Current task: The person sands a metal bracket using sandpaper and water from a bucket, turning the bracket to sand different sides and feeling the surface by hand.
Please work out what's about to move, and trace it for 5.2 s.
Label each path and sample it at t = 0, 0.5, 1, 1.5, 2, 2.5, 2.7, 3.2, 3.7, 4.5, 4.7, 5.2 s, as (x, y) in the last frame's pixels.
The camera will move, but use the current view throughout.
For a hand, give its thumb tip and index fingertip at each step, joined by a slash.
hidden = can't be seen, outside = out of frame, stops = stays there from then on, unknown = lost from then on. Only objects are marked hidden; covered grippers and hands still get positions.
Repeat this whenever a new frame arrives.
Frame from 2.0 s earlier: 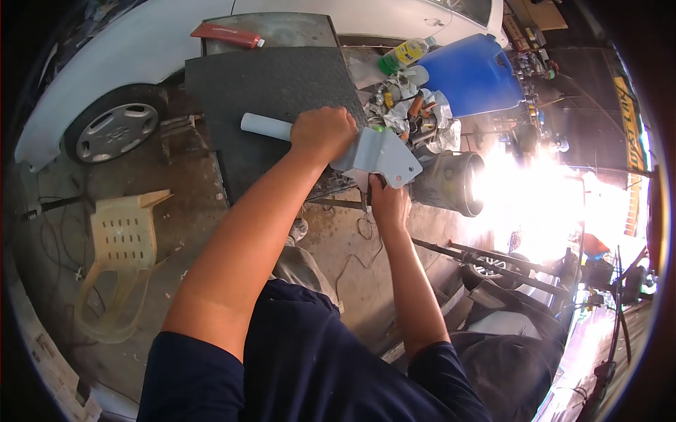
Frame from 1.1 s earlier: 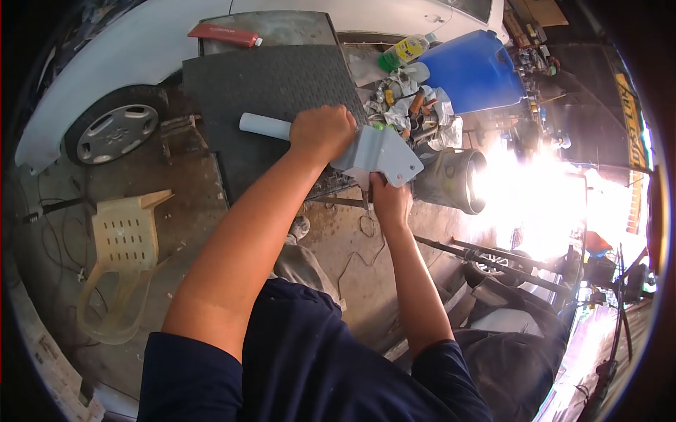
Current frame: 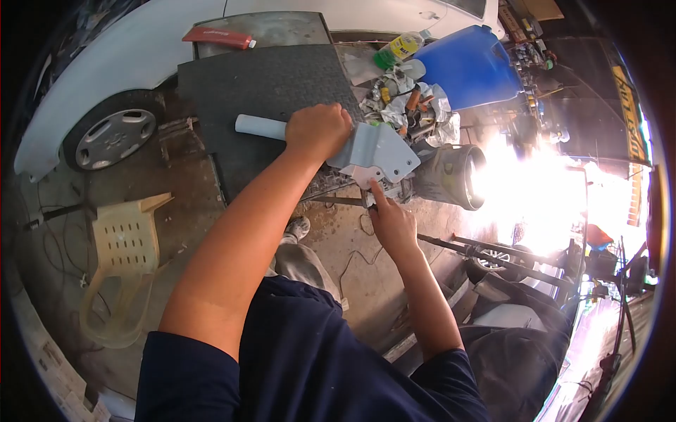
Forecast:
light gray metal bracket with tube: (358, 145) (359, 144) (349, 146) (338, 143) (328, 146) (331, 144) (348, 133) (362, 130) (358, 129) stops
dark folded sandpaper: (370, 200) (368, 199) (365, 210) (474, 204) (464, 175) (404, 168) (361, 164) (355, 162) (354, 158) (354, 162) (352, 165) (355, 157)
right hand: (377, 210)/(375, 183) (379, 201)/(368, 170) (370, 215)/(366, 185) (474, 201)/(474, 196) (465, 182)/(463, 175) (375, 172)/(369, 160) (365, 167)/(359, 151) (366, 168)/(353, 149) (369, 158)/(353, 145) (370, 162)/(348, 149) (365, 170)/(348, 157) (373, 157)/(351, 146)

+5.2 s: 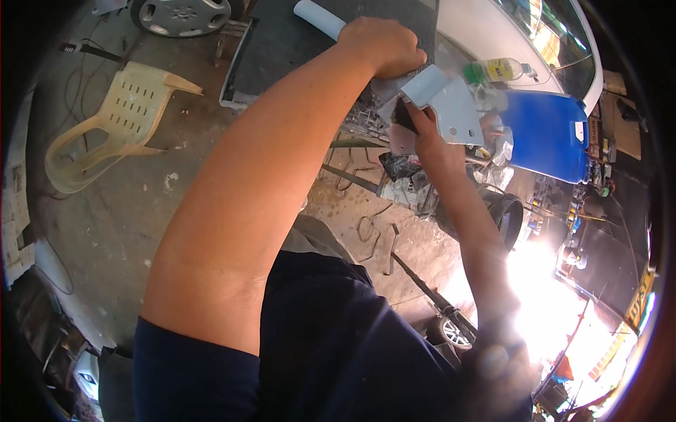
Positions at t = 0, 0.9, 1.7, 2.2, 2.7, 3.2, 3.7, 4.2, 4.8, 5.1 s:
light gray metal bracket with tube: (421, 87) (420, 86) (417, 87) (399, 85) (404, 88) (417, 88) (419, 88) (419, 88) (410, 94) (412, 95)
dark folded sandpaper: (404, 115) (399, 126) (402, 125) (434, 165) (414, 173) (390, 183) (346, 185) (406, 148) (402, 124) hidden
left hand: (413, 54)/(401, 52) (414, 55)/(400, 53) (415, 54)/(394, 55) (421, 55)/(397, 54) (424, 56)/(399, 57) (442, 43)/(440, 38) (325, 186)/(326, 188) (394, 60)/(391, 56) (429, 62)/(408, 64) (427, 63)/(406, 64)
right hand: (423, 128)/(407, 100) (426, 133)/(402, 105) (424, 137)/(402, 104) (425, 167)/(433, 157) (405, 129)/(420, 125) (393, 178)/(394, 170) (351, 189)/(349, 185) (400, 145)/(399, 149) (403, 118)/(411, 121) (401, 124)/(411, 124)

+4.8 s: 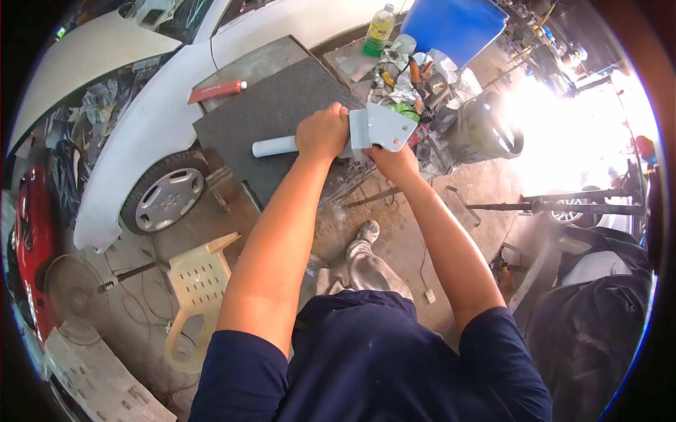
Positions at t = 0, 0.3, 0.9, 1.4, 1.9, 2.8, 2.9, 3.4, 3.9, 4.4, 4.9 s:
light gray metal bracket with tube: (357, 131) (358, 130) (357, 130) (355, 130) (356, 130) (346, 133) (344, 132) (344, 132) (346, 130) (346, 132) (337, 132)
dark folded sandpaper: (372, 151) hidden hidden hidden hidden (388, 168) (390, 155) (369, 161) (370, 162) (371, 163) (392, 166)
left hand: (344, 109)/(337, 118) (344, 110)/(337, 120) (342, 110)/(335, 118) (342, 107)/(336, 114) (342, 109)/(336, 116) (345, 107)/(337, 113) (344, 107)/(336, 113) (351, 117)/(339, 114) (354, 117)/(340, 116) (352, 119)/(339, 115) (343, 123)/(335, 112)
right hand: (369, 149)/(375, 142) (371, 152)/(376, 144) (371, 142)/(378, 139) (365, 151)/(367, 149) (370, 140)/(376, 138) (385, 171)/(392, 168) (391, 162)/(397, 158) (373, 177)/(381, 157) (370, 158)/(376, 143) (377, 176)/(379, 162) (392, 186)/(397, 166)

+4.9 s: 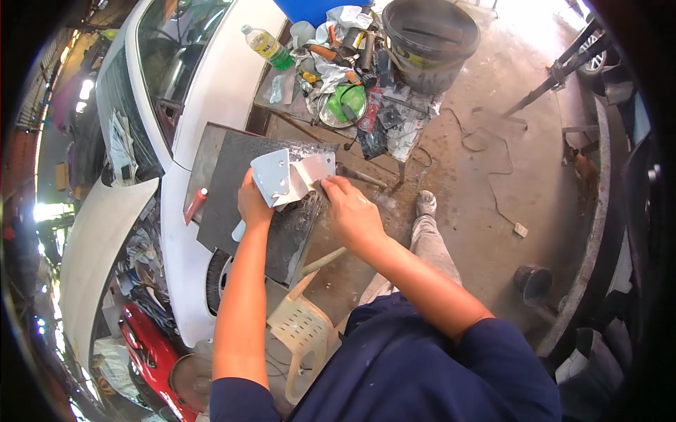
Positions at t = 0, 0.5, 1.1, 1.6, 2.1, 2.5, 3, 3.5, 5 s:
dark folded sandpaper: (321, 188) (301, 195) (315, 187) (299, 165) (311, 190) (311, 193) (297, 168) (316, 196) (352, 177)
left hand: (270, 175)/(263, 168) (278, 190)/(271, 173) (278, 183)/(273, 170) (277, 186)/(272, 173) (273, 181)/(271, 172) (277, 186)/(270, 173) (278, 187)/(269, 173) (275, 185)/(273, 178) (256, 177)/(267, 180)
right hand: (334, 205)/(327, 183) (315, 214)/(306, 186) (316, 197)/(311, 179) (299, 175)/(298, 155) (312, 198)/(312, 179) (314, 202)/(312, 180) (302, 188)/(302, 168) (319, 208)/(317, 185) (365, 173)/(328, 159)

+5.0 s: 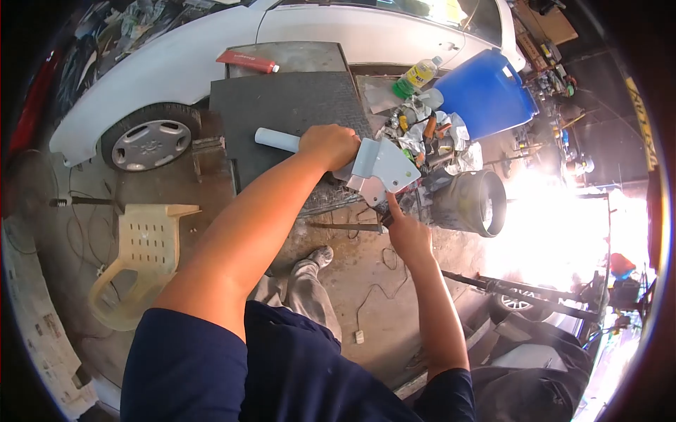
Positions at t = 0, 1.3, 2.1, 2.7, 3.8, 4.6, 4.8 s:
light gray metal bracket with tube: (361, 158) (362, 159) (354, 159) (347, 161) (349, 161) (354, 159) (361, 156)
dark folded sandpaper: (388, 218) (378, 217) (439, 249) (480, 204) (499, 209) (446, 225) (447, 227)
left hand: (355, 139)/(346, 146) (355, 137)/(346, 144) (357, 137)/(346, 142) (355, 132)/(345, 134) (357, 168)/(330, 145) (350, 164)/(353, 144) (359, 157)/(363, 134)
right hand: (397, 226)/(391, 192) (387, 221)/(380, 184) (441, 256)/(445, 248) (479, 209)/(482, 203) (498, 210)/(499, 201) (445, 228)/(442, 227) (444, 232)/(443, 225)

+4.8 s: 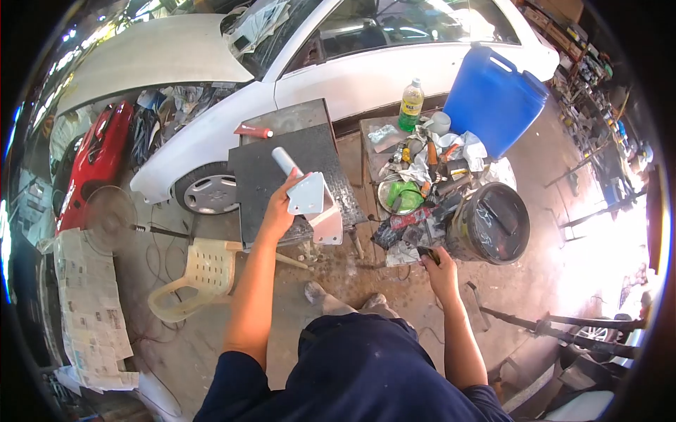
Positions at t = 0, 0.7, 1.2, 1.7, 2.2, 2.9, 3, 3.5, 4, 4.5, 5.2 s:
light gray metal bracket with tube: (304, 192) (315, 192) (330, 194) (321, 193) (307, 192) (303, 184) stops
dark folded sandpaper: (428, 254) (341, 232) (338, 233) (361, 216) (329, 268) (341, 241) (342, 241) (336, 240) stops
left hand: (301, 193)/(306, 174) (305, 167)/(310, 147) (314, 168)/(319, 150) (301, 158)/(297, 144) (326, 273)/(330, 254) (335, 254)/(336, 239) (335, 253)/(335, 239) (334, 236)/(340, 224) (332, 253)/(338, 240) (334, 235)/(340, 223) (336, 248)/(340, 239)
right hand: (423, 260)/(425, 253) (353, 237)/(340, 227) (347, 236)/(337, 232) (370, 220)/(360, 214) (338, 277)/(328, 261) (304, 218)/(299, 196) (304, 217)/(302, 200) stops

